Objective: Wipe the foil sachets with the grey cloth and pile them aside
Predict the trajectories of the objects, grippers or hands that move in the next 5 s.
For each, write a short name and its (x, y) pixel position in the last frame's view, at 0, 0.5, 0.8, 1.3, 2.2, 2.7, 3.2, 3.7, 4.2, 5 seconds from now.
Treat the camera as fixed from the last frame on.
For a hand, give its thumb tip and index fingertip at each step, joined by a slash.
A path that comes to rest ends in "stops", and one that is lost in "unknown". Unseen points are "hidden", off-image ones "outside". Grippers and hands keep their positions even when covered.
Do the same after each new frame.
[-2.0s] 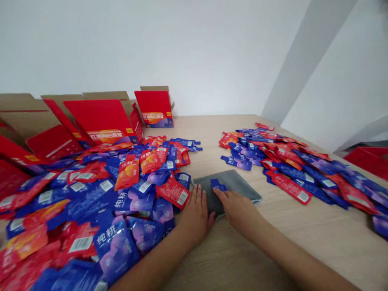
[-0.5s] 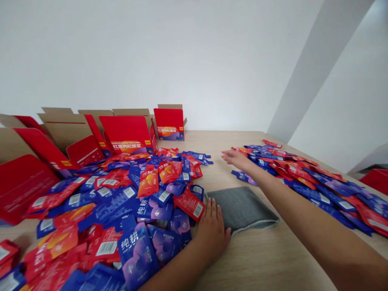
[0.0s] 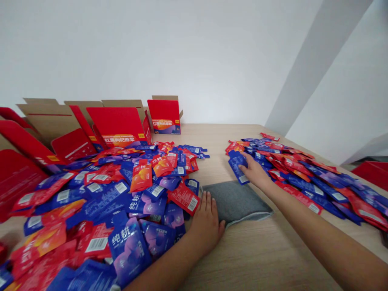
blue foil sachet: (239, 167) (218, 194) (234, 190) (227, 202) (231, 203) (223, 208) (220, 185) (180, 178) (138, 171) (138, 171)
blue foil sachet: hidden hidden hidden hidden hidden hidden hidden hidden (246, 162) (219, 193)
right hand: (240, 166)/(239, 155) (222, 199)/(215, 189) (230, 197)/(230, 185) (235, 190)/(231, 174) (236, 224)/(225, 204) (235, 201)/(226, 187) (221, 196)/(220, 183) (212, 145)/(209, 142) (249, 162)/(247, 157) (221, 204)/(214, 192)

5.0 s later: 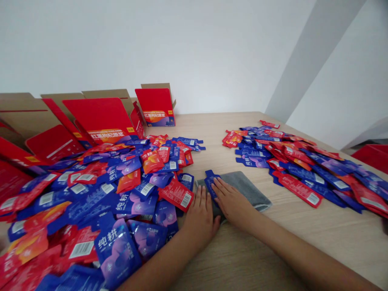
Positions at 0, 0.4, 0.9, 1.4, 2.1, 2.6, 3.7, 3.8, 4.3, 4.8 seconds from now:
grey cloth: (233, 191) (228, 195) (233, 191) (229, 196) (234, 191) (228, 194) (227, 197) (228, 195) stops
blue foil sachet: (214, 186) (232, 181) (218, 192) (231, 180) (223, 186) (224, 175) (204, 165) (203, 164) (125, 179) (125, 179)
blue foil sachet: (253, 162) (253, 162) (253, 162) (253, 162) (253, 162) (253, 162) (253, 162) (253, 162) (251, 161) (245, 158)
right hand: (216, 197)/(209, 185) (229, 192)/(228, 179) (225, 189)/(217, 175) (227, 192)/(225, 178) (225, 201)/(218, 189) (231, 184)/(224, 169) unknown

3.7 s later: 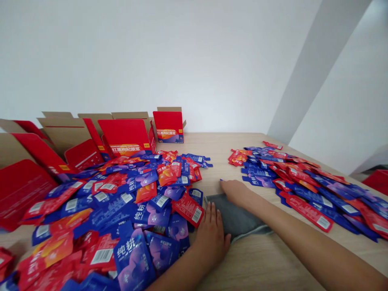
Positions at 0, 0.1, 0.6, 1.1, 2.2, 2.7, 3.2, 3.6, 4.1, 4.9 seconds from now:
grey cloth: (236, 215) (237, 214) (238, 213) (239, 213) (238, 218) (243, 209) (237, 218) (244, 209) (239, 214) (240, 208)
blue foil sachet: (214, 182) (212, 181) (142, 191) stops
blue foil sachet: (260, 181) (260, 181) (258, 180) (252, 176) (240, 206) (232, 201) (241, 202) (228, 207) (230, 194) (227, 197)

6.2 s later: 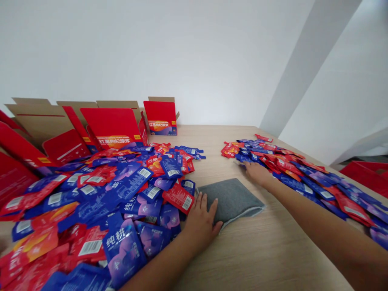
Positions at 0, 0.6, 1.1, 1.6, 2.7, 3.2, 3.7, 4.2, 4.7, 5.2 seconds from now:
blue foil sachet: (249, 166) (214, 191) (229, 185) (220, 200) (221, 197) (225, 199) (220, 182) (197, 158) (150, 149) (150, 149)
left hand: (222, 222)/(216, 200) (221, 223)/(218, 204) (220, 223)/(216, 206) stops
right hand: (247, 170)/(245, 163) (219, 201)/(211, 190) (229, 195)/(225, 182) (229, 195)/(223, 181) (224, 209)/(217, 197) (227, 203)/(222, 191) (224, 189)/(218, 181) (207, 154)/(204, 144) (247, 166)/(245, 158) (240, 164)/(240, 162)

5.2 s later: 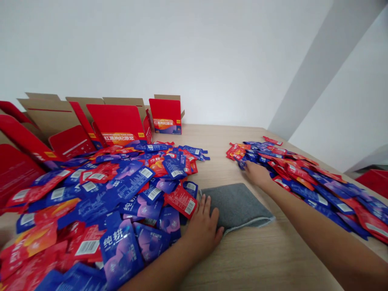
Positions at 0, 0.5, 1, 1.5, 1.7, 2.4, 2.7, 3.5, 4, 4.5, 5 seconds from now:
blue foil sachet: (246, 164) (217, 193) (229, 192) (225, 201) (223, 197) (225, 196) (228, 195) (231, 201) (227, 191) (230, 174) (175, 166)
right hand: (246, 167)/(246, 165) (220, 207)/(211, 193) (231, 203)/(225, 188) (229, 200)/(225, 184) (223, 213)/(216, 199) (233, 205)/(223, 186) (230, 208)/(224, 195) (236, 201)/(226, 185) (232, 207)/(222, 195) (224, 175)/(221, 173) unknown

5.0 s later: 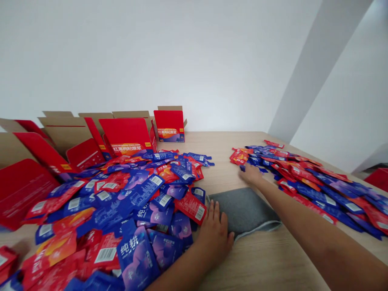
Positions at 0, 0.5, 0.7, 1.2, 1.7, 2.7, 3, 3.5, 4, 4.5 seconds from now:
blue foil sachet: (252, 173) (250, 177) (247, 178) (230, 198) (241, 193) (234, 203) (245, 195) (236, 201) (244, 196) (236, 211)

